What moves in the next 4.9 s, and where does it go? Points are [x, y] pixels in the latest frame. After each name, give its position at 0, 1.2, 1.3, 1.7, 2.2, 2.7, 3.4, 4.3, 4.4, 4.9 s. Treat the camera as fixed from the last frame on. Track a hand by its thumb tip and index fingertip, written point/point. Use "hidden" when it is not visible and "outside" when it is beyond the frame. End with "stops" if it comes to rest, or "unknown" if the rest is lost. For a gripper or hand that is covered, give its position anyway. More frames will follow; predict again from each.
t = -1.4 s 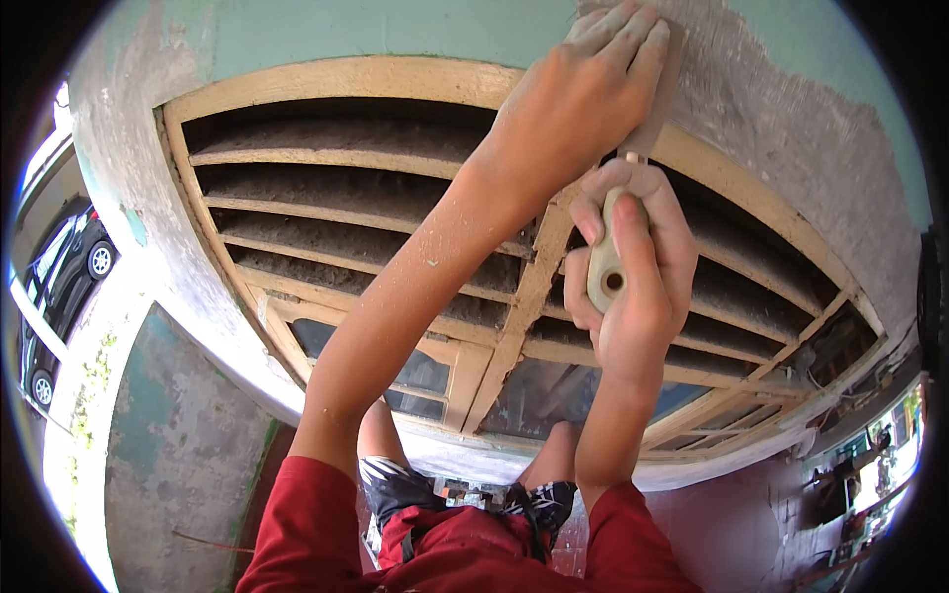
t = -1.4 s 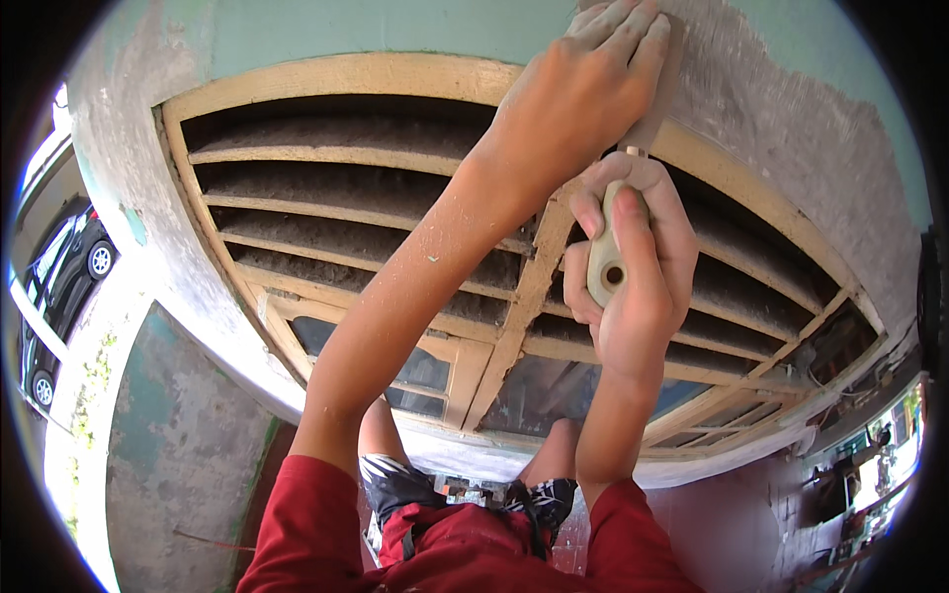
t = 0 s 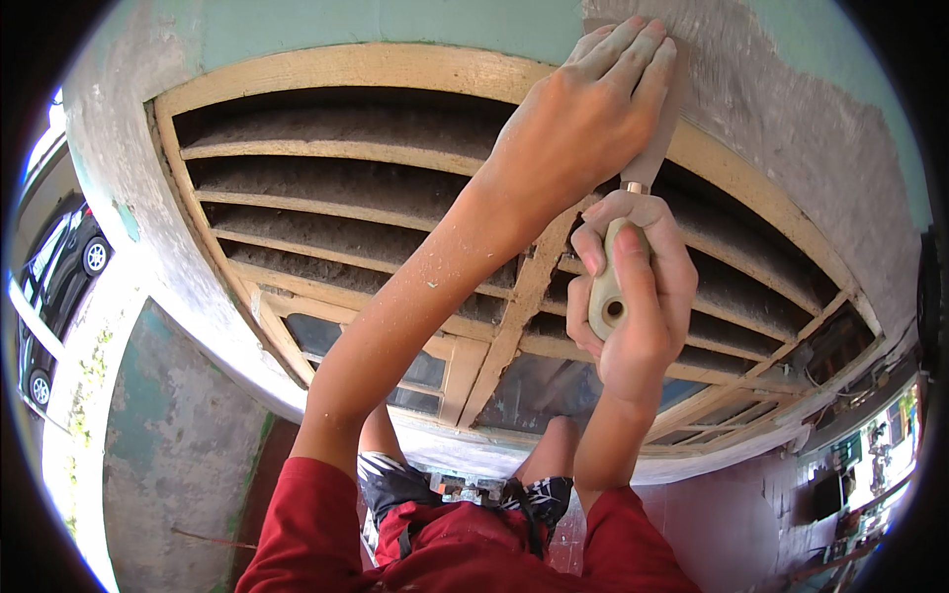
metal paint scraper with cream handle: [636, 179] [629, 145] [622, 141] [615, 159] [631, 141] [617, 152] [625, 104] [625, 93] [630, 147] [578, 396]
left hand: [638, 97]/[660, 41] [626, 64]/[652, 4] [625, 78]/[647, 21] [617, 83]/[650, 30] [633, 73]/[659, 16] [626, 68]/[651, 16] [629, 34]/outside [649, 15]/outside [660, 100]/[720, 64] [469, 368]/[477, 320]
right hand: [633, 222]/[587, 209] [620, 196]/[570, 180] [611, 187]/[558, 171] [607, 201]/[554, 191] [625, 184]/[575, 175] [609, 192]/[558, 174] [627, 136]/[570, 118] [639, 130]/[592, 99] [630, 186]/[603, 138] [546, 436]/[563, 398]

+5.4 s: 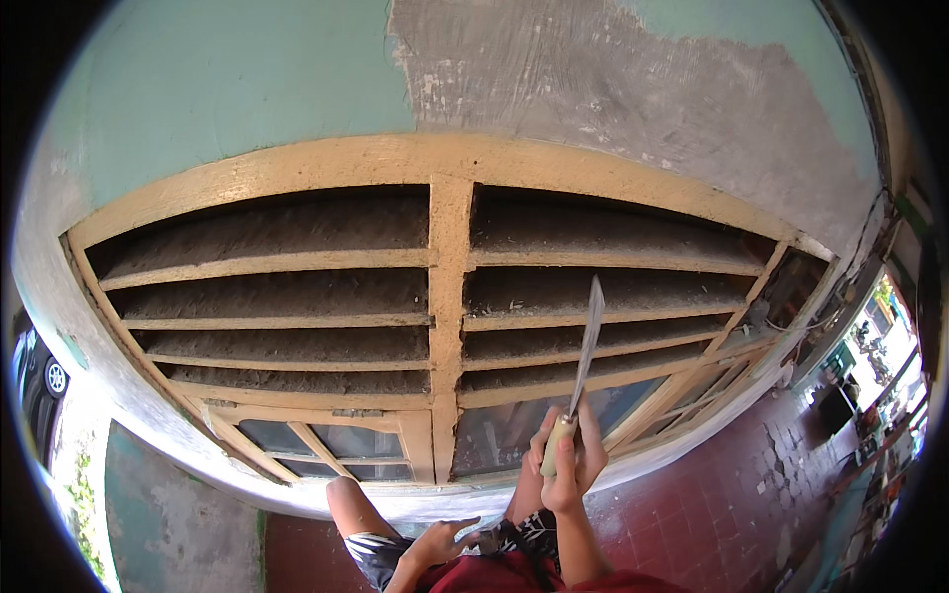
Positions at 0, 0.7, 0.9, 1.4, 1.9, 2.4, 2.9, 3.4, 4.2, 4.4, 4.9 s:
metal paint scraper with cream handle: [577, 393] [533, 277] [528, 262] [523, 255] [524, 257] [527, 250] [511, 261] [508, 267] [496, 250] [501, 252] [508, 260]
right hand: [566, 434]/[571, 386] [519, 338]/[544, 287] [511, 322]/[536, 272] [504, 313]/[532, 263] [505, 313]/[533, 262] [511, 318]/[537, 250] [500, 328]/[529, 259] [489, 334]/[527, 267] [479, 325]/[519, 253] [484, 330]/[525, 254] [492, 332]/[530, 256]

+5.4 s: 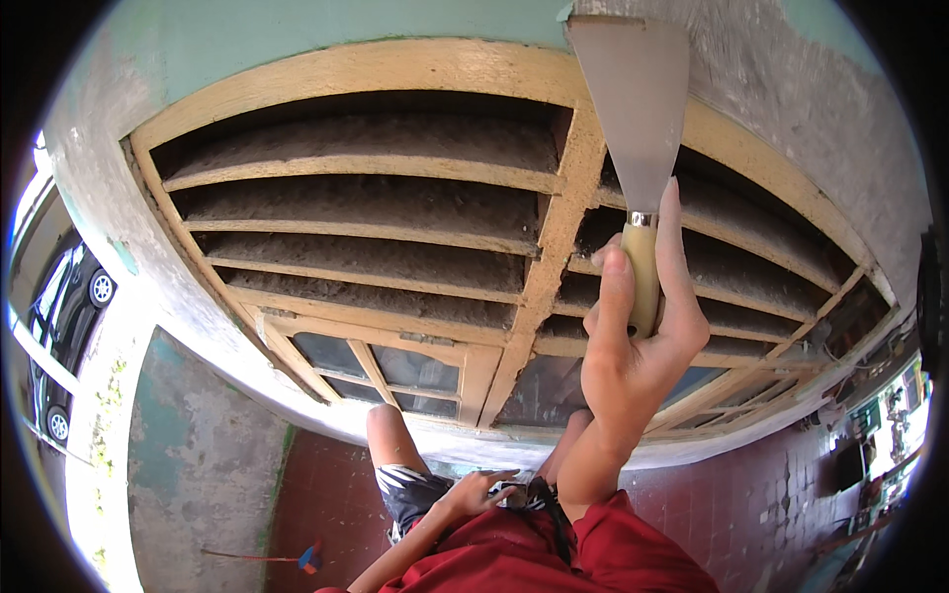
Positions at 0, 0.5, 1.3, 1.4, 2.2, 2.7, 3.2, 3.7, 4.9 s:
metal paint scraper with cream handle: [641, 184] [636, 144] [645, 213] [646, 210] [631, 203] [632, 212] [628, 212] [636, 196] [632, 206]
left hand: [513, 491]/[515, 473] [513, 491]/[517, 472] [512, 490]/[515, 472] [512, 491]/[516, 473] [616, 162]/[665, 108] [628, 91]/[651, 43] [648, 125]/[650, 58] [647, 88]/[649, 26] [636, 106]/[652, 37]
right hand: [614, 251]/[662, 185] [612, 222]/[660, 155] [635, 289]/[660, 210] [635, 289]/[661, 214] [606, 281]/[643, 202] [603, 289]/[579, 253] [591, 297]/[553, 303] [598, 287]/[559, 288] [608, 308]/[571, 319]

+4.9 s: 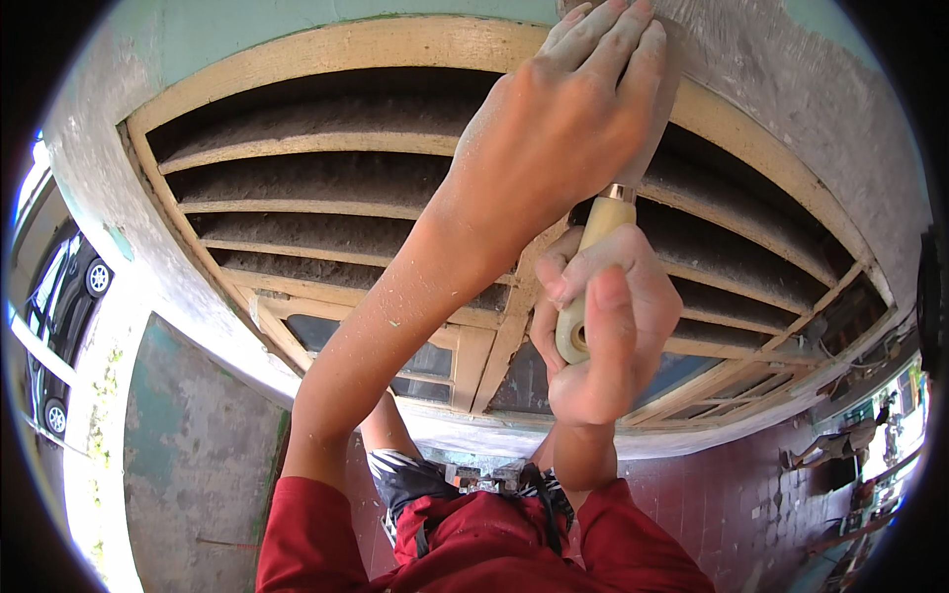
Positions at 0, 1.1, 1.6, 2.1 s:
right hand: [599, 277]/[562, 292] [603, 257]/[574, 298] [586, 251]/[580, 298] [613, 270]/[574, 296]

